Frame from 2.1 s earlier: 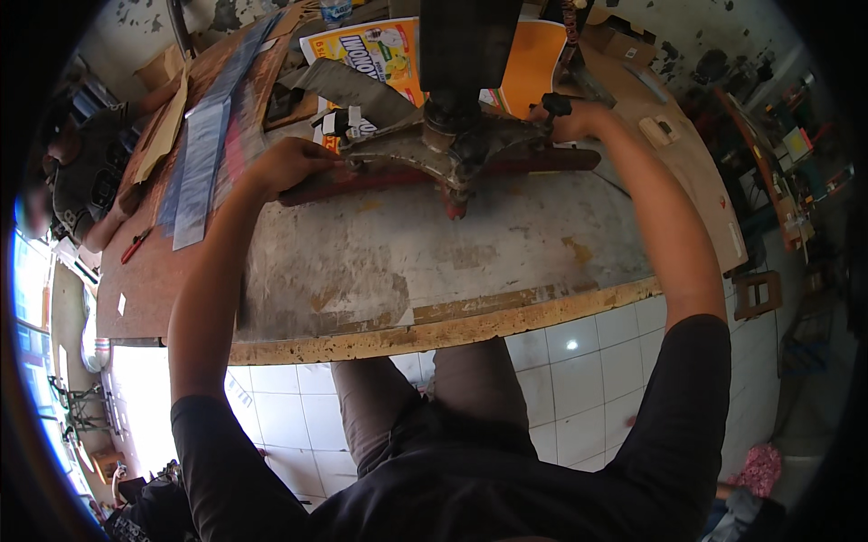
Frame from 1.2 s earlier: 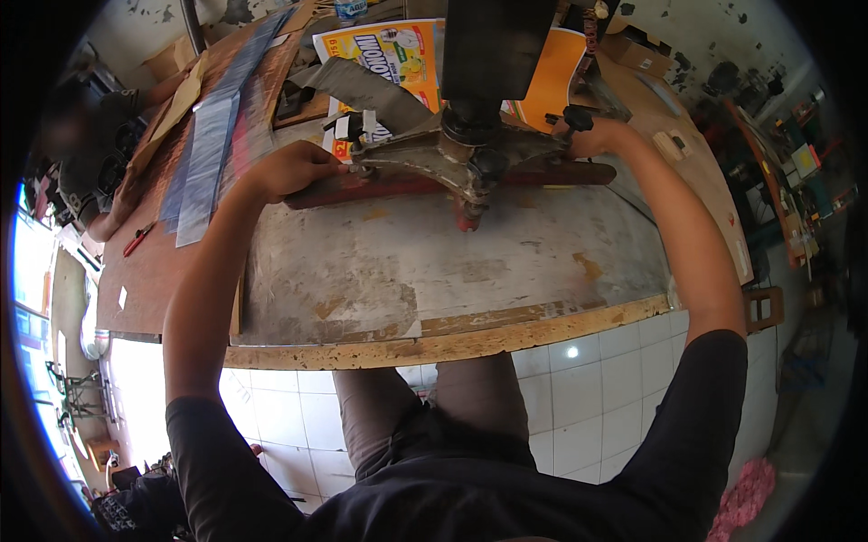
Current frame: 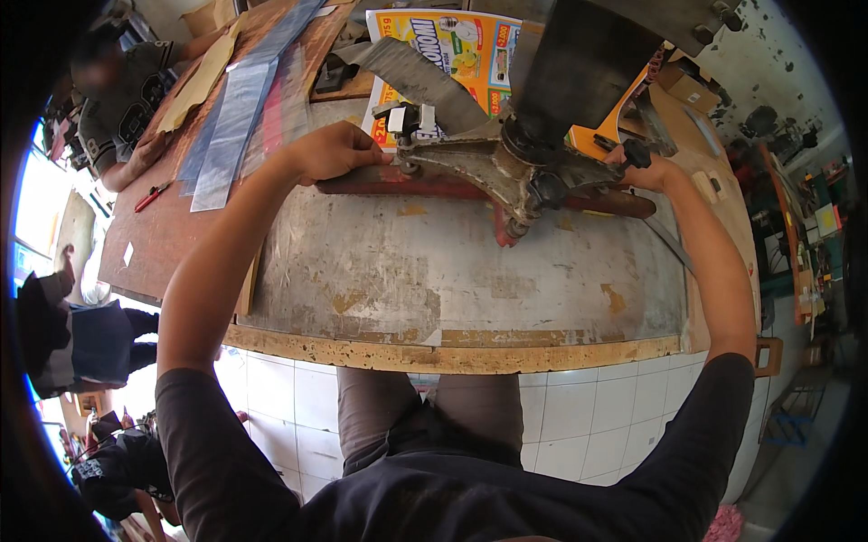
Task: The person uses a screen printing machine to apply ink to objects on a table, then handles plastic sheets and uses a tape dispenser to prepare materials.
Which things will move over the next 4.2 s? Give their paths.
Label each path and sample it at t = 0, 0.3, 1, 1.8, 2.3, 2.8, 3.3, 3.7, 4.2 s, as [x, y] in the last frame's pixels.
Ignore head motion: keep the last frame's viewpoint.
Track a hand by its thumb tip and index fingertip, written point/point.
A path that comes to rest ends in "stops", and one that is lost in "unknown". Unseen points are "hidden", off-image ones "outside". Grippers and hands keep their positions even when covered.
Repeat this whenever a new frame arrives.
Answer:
left hand: [388, 161]/[380, 168] [385, 161]/[378, 171] [365, 127]/[361, 133] [222, 229]/[219, 223] [119, 268]/[93, 288] [99, 247]/[92, 244] [155, 259]/[143, 258] [173, 201]/[162, 189] [343, 65]/[342, 43]
right hand: [605, 179]/[600, 166] [614, 188]/[596, 172] [651, 167]/[651, 174] [648, 277]/[659, 267] [647, 279]/[658, 270] [639, 277]/[649, 267] [653, 279]/[662, 271] [649, 280]/[658, 272] [655, 293]/[663, 284]

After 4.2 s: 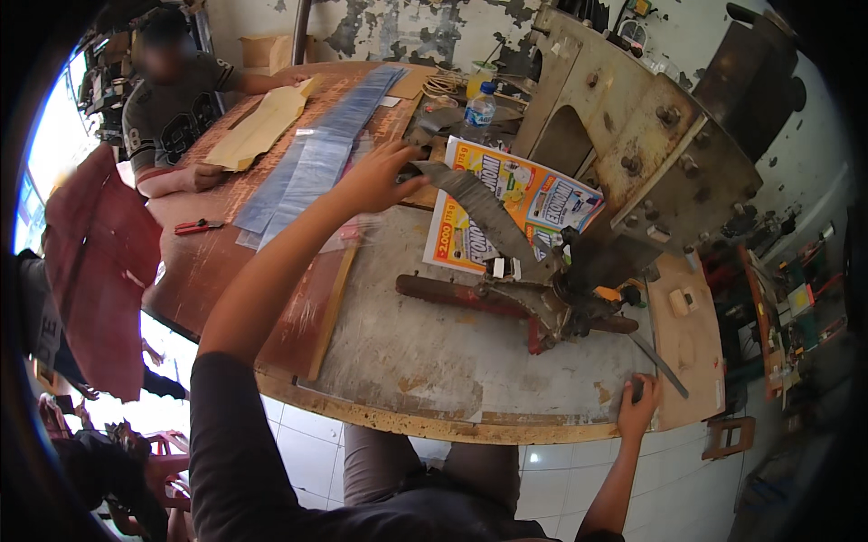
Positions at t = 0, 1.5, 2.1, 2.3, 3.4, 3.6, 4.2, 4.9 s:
left hand: [424, 182]/[423, 159] [484, 189]/[485, 181] [476, 166]/[477, 167] [471, 155]/[476, 156] [178, 363]/[175, 349] [215, 382]/[214, 372] [281, 329]/[286, 323] [480, 151]/[477, 133]

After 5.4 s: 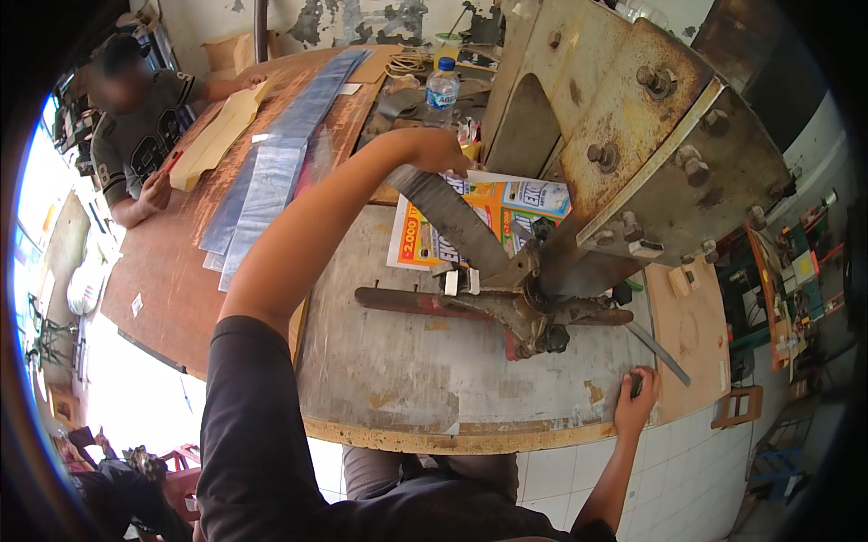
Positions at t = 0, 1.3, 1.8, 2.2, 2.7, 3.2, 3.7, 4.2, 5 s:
plastic water bottle with blue cap: [442, 91] [442, 91] [442, 91] [442, 91] [442, 91] [442, 91] [442, 91] [442, 91] [456, 121]
left hand: [469, 171]/[458, 177] [460, 170]/[444, 167] [448, 200]/[430, 147] [449, 208]/[441, 157] [453, 209]/[462, 180] [453, 194]/[449, 150] [462, 157]/[461, 151] [468, 182]/[463, 175] [452, 99]/[437, 102]

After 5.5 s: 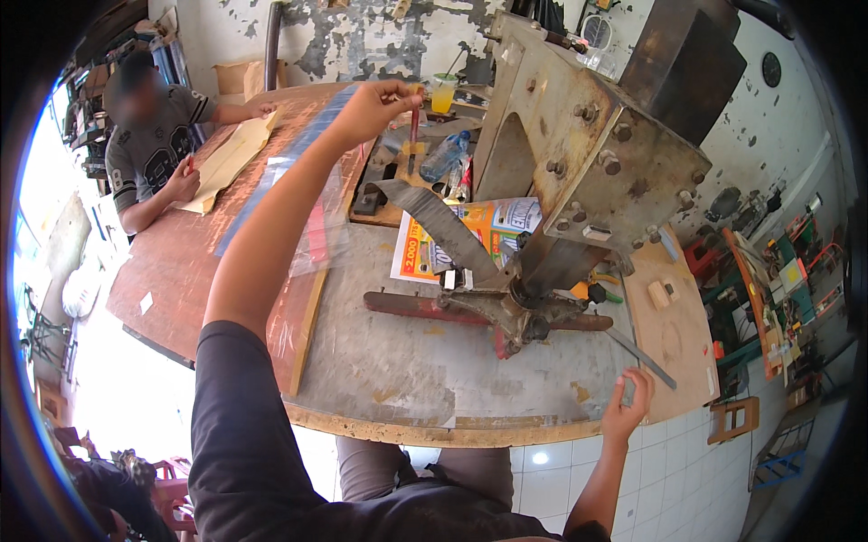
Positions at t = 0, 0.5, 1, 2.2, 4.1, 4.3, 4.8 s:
red and black strip with yellow tape tabs: [412, 146] [386, 142] [347, 298] [490, 344] [490, 322] stops
short thin red strip: hidden [291, 131] [222, 325] [374, 380] hidden hidden hidden
left hand: [419, 101]/[413, 105] [339, 2]/[364, 13] [204, 174]/[225, 166] [413, 334]/[404, 326] [424, 315]/[418, 311] stops
right hand: [620, 380]/[626, 375] [453, 341]/[460, 303] [433, 395]/[430, 370] [563, 348]/[564, 347] [552, 344]/[553, 326] stops

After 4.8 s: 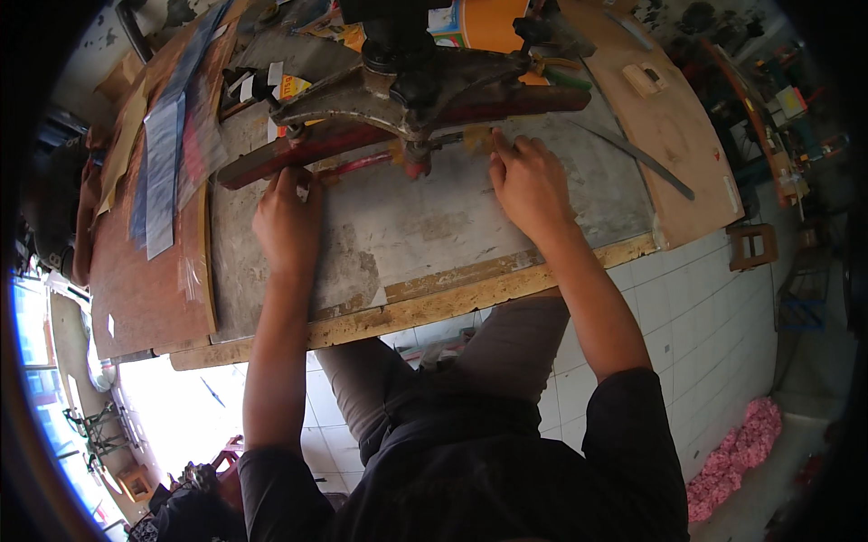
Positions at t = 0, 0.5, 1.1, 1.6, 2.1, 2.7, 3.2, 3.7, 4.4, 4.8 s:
left hand: [313, 179]/[304, 179] [310, 177]/[296, 188] [311, 180]/[298, 187] [313, 179]/[297, 188] [311, 181]/[295, 188] [311, 181]/[297, 189] [311, 182]/[299, 185] [311, 183]/[297, 186] [319, 184]/[303, 179] [364, 207]/[344, 180]
right hand: [498, 158]/[499, 134] [495, 157]/[495, 133] [495, 155]/[499, 135] [494, 156]/[501, 138] [493, 159]/[501, 146] [493, 160]/[500, 148] [494, 159]/[500, 152] [492, 160]/[495, 147] [480, 163]/[479, 138] [477, 168]/[473, 141]

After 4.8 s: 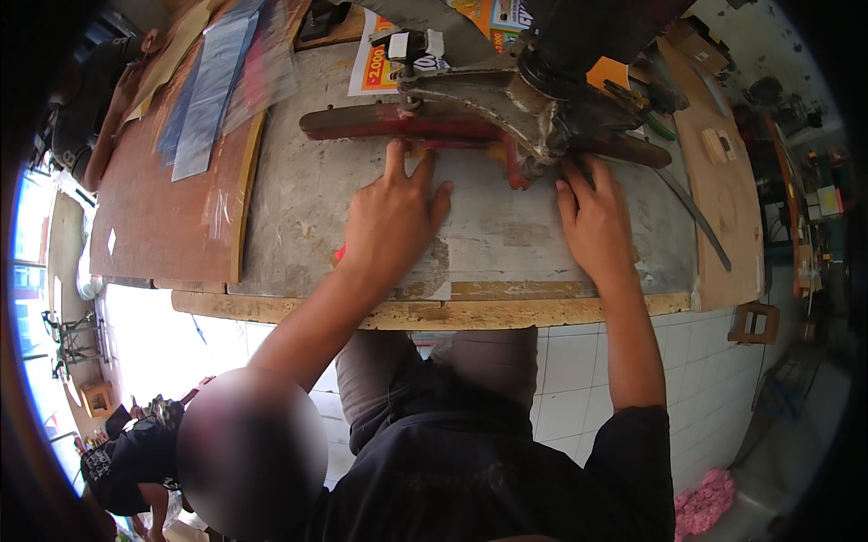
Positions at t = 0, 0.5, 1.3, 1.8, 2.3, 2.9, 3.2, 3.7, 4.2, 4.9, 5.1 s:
left hand: [443, 189]/[428, 154] [445, 186]/[430, 151] [445, 183]/[423, 146] [445, 190]/[426, 156] [444, 191]/[428, 152] [444, 188]/[429, 146] [445, 188]/[429, 147] [451, 189]/[432, 146] [453, 187]/[432, 145] [450, 188]/[408, 146] [443, 187]/[406, 147]
right hand: [564, 185]/[567, 157] [561, 186]/[563, 156] [558, 186]/[562, 156] [560, 187]/[562, 158] [554, 191]/[560, 162] [541, 197]/[559, 161] [540, 197]/[557, 164] [544, 196]/[558, 158] [545, 197]/[559, 158] [549, 190]/[569, 156] [550, 190]/[571, 158]

